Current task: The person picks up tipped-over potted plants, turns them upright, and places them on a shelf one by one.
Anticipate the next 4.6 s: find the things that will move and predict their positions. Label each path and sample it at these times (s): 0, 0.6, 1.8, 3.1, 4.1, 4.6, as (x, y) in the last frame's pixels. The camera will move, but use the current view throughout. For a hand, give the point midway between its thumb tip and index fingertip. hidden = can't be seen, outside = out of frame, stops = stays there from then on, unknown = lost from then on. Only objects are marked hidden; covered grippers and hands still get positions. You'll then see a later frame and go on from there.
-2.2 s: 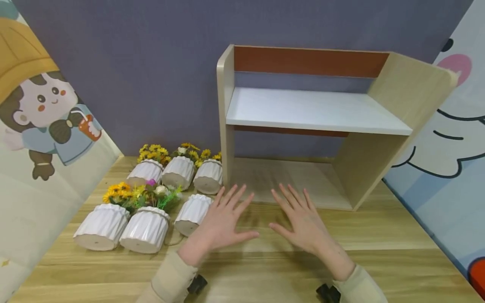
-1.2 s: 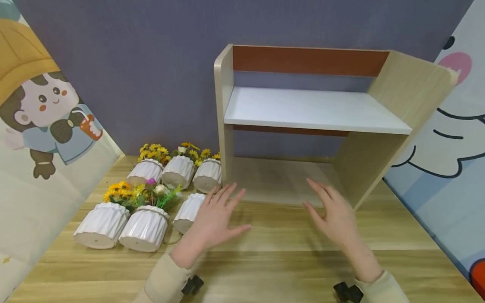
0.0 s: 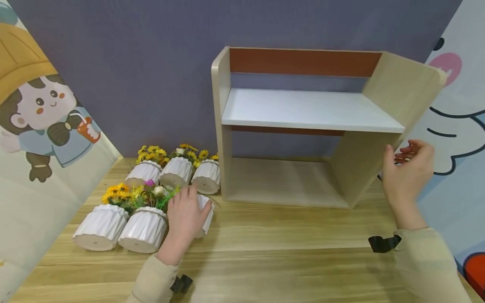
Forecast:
white pot with red succulent: (199, 215) (198, 215) (200, 215) (202, 214) (206, 215) (227, 214)
left hand: (203, 195) (202, 200) (202, 206) (200, 208) (201, 208) (223, 206)

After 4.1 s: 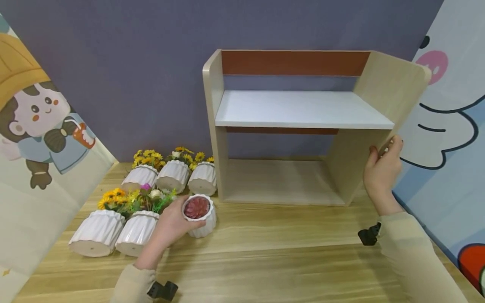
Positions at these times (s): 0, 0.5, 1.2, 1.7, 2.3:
white pot with red succulent: (199, 215) (220, 212) (260, 167) (266, 123) (266, 104)
left hand: (197, 210) (218, 207) (258, 163) (263, 115) (268, 88)

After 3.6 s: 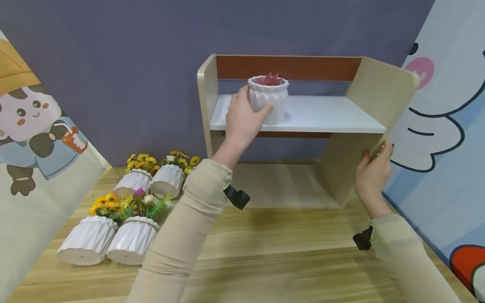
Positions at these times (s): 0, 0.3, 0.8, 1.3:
white pot with red succulent: (268, 99) (276, 98) (300, 98) (320, 97)
left hand: (262, 92) (272, 93) (295, 94) (313, 97)

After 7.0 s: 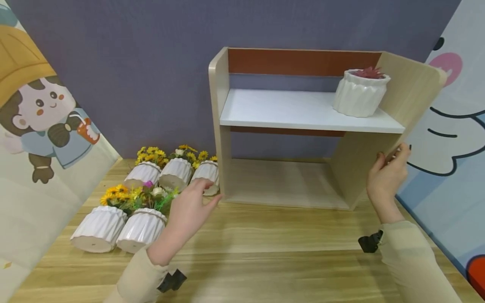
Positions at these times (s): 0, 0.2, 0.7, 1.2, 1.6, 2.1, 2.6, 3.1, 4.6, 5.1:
white pot with multicolored flowers: (144, 224) (144, 224) (144, 224) (144, 224) (145, 225) (146, 225) (149, 223) (152, 219) (151, 209) (152, 208)
left hand: (218, 191) (208, 195) (179, 201) (162, 210) (157, 215) (158, 218) (155, 217) (153, 214) (148, 218) (151, 210)

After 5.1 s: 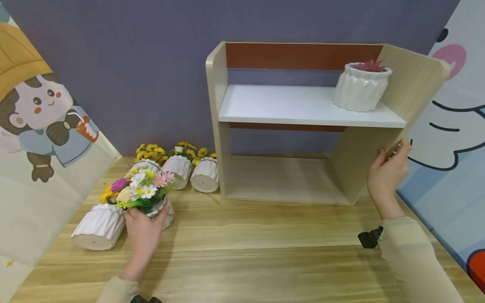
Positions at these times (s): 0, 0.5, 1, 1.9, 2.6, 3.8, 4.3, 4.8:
white pot with multicolored flowers: (150, 205) (151, 206) (159, 207) (193, 188) (229, 173) (278, 116) (279, 97) (285, 88)
left hand: (150, 207) (151, 207) (157, 207) (194, 188) (233, 171) (282, 105) (283, 86) (291, 77)

